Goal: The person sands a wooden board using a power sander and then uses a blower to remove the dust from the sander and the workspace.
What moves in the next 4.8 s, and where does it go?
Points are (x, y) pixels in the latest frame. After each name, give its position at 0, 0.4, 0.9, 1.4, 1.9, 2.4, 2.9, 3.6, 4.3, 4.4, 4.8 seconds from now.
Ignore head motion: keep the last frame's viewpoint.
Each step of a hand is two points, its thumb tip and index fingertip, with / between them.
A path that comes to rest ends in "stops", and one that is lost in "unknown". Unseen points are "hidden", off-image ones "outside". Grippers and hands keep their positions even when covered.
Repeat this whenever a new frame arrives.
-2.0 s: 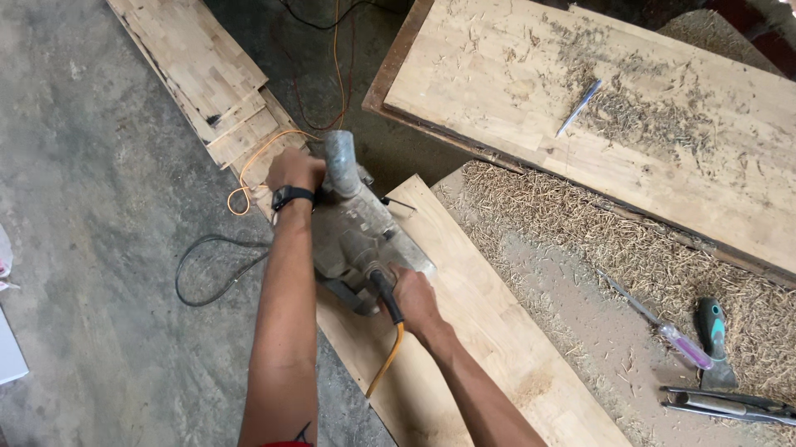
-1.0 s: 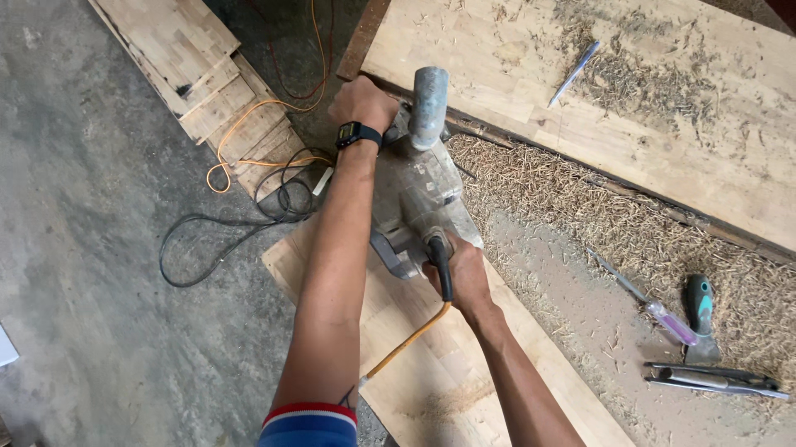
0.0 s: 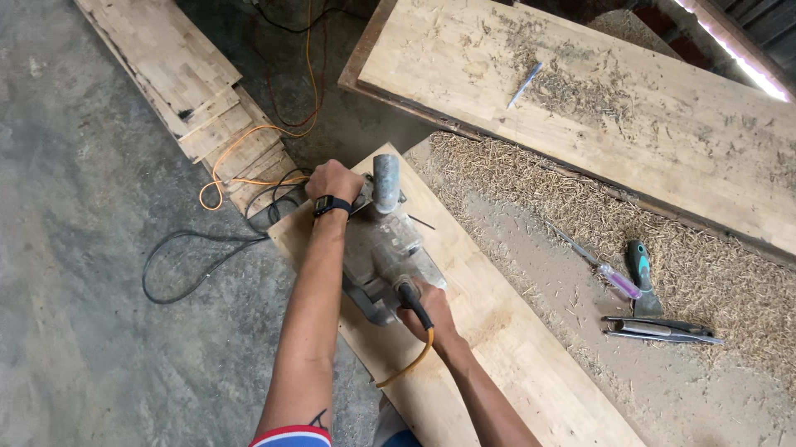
gray belt sander with orange cord: (383, 248) (349, 280) (368, 333) (440, 419) outside (429, 399) (419, 353) (481, 326) (520, 298) (517, 294) (497, 266)
left hand: (355, 181)/(344, 181) (317, 211)/(305, 212) (333, 261)/(317, 259) (391, 335)/(381, 330) (459, 392)/(450, 385) (394, 315)/(376, 315) (380, 279)/(365, 278) (448, 246)/(434, 248) (486, 214)/(476, 219) (485, 211)/(475, 218) (461, 190)/(454, 192)
right hand: (398, 307)/(402, 299) (371, 338)/(376, 326) (396, 387)/(399, 376) outside outside outside (439, 418)/(438, 398) (503, 397)/(506, 383) (541, 368)/(550, 361) (539, 362)/(547, 355) (523, 334)/(531, 322)

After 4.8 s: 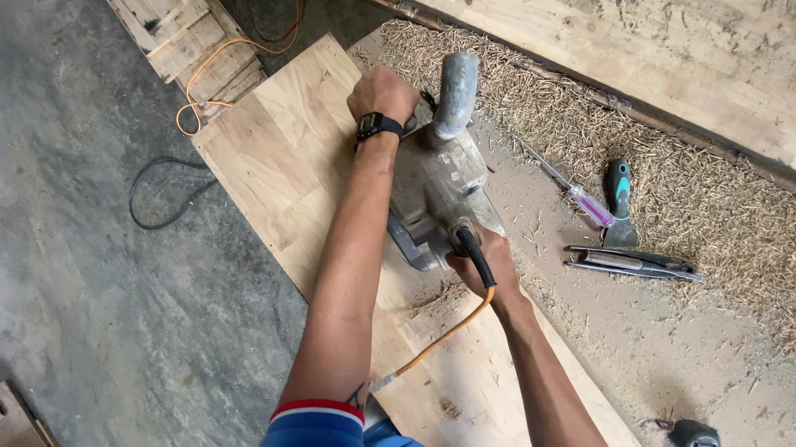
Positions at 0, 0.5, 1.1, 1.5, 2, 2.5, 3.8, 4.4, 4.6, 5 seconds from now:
gray belt sander with orange cord: (438, 184) (415, 192) (348, 233) (326, 221) (378, 168) (449, 203) (454, 335) (352, 233) (343, 229) (358, 256)
left hand: (404, 92)/(398, 95) (388, 98)/(374, 98) (305, 147)/(297, 150) (278, 142)/(268, 146) (335, 82)/(325, 79) (423, 107)/(405, 105) (442, 238)/(422, 237) (303, 146)/(298, 151) (292, 142)/(288, 148) (311, 168)/(310, 169)
right hand: (456, 260)/(467, 248) (435, 244)/(436, 255) (371, 302)/(375, 286) (348, 292)/(355, 276) (408, 227)/(407, 230) (472, 279)/(477, 266) (468, 408)/(480, 402) (374, 304)/(378, 288) (365, 301)/(370, 283) (379, 325)/(385, 310)

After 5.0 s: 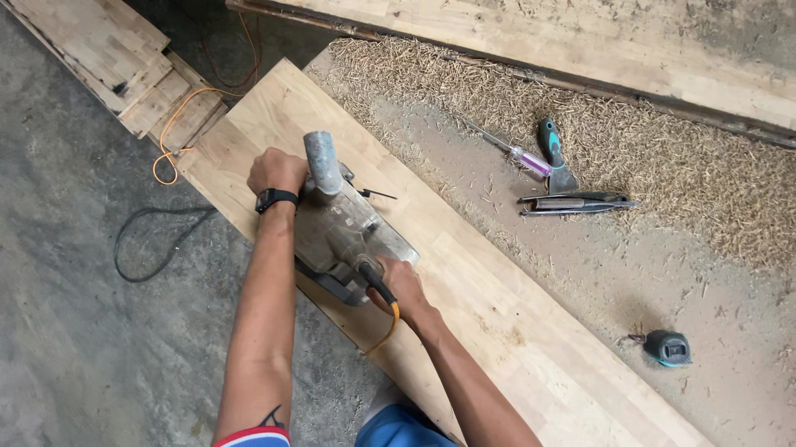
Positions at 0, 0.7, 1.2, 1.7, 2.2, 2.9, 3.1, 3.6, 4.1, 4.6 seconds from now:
gray belt sander with orange cord: (340, 233) (430, 331) (502, 404) (406, 353) (342, 293) (357, 331) (373, 363) (374, 381) (361, 344) (395, 306)
left hand: (287, 161)/(286, 165) (387, 254)/(378, 252) (470, 320)/(450, 319) (362, 277)/(348, 274) (284, 227)/(280, 232) (301, 263)/(295, 266) (324, 298)/(316, 301) (325, 314)/(319, 323) (308, 280)/(305, 289) (350, 235)/(337, 237)
right hand: (369, 290)/(372, 279) (455, 396)/(459, 381) outside (427, 419)/(434, 400) (372, 346)/(377, 328) (391, 379)/(393, 363) (410, 419)/(409, 389) (420, 426)/(421, 424) (400, 392)/(398, 375) (429, 358)/(426, 343)

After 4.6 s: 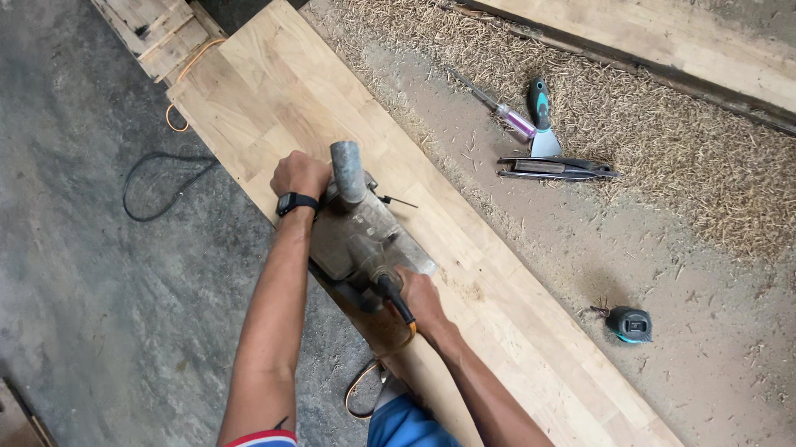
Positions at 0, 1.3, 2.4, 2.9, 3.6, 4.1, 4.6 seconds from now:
gray belt sander with orange cord: (357, 242) (422, 164) (414, 166) (446, 212) (411, 261) (378, 267) (350, 243)
left hand: (318, 164)/(308, 168) (382, 78)/(381, 86) (374, 83)/(370, 90) (405, 121)/(406, 133) (385, 179)/(370, 181) (344, 190)/(334, 190) (314, 166)/(309, 168)
right hand: (385, 297)/(386, 284) (439, 224)/(443, 214) (436, 227)/(438, 219) (459, 273)/(468, 266) (426, 324)/(430, 314) (400, 332)/(405, 319) (370, 299)/(375, 284)

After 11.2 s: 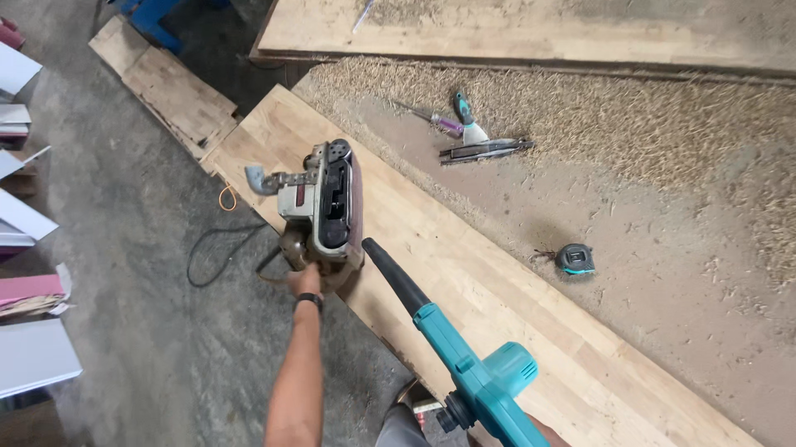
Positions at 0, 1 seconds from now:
teal blower with black nozzle: (479, 379) (457, 260)
left hand: (315, 262)/(314, 266) (309, 254)/(291, 262)
right hand: (512, 383)/(519, 406) (478, 314)/(486, 274)

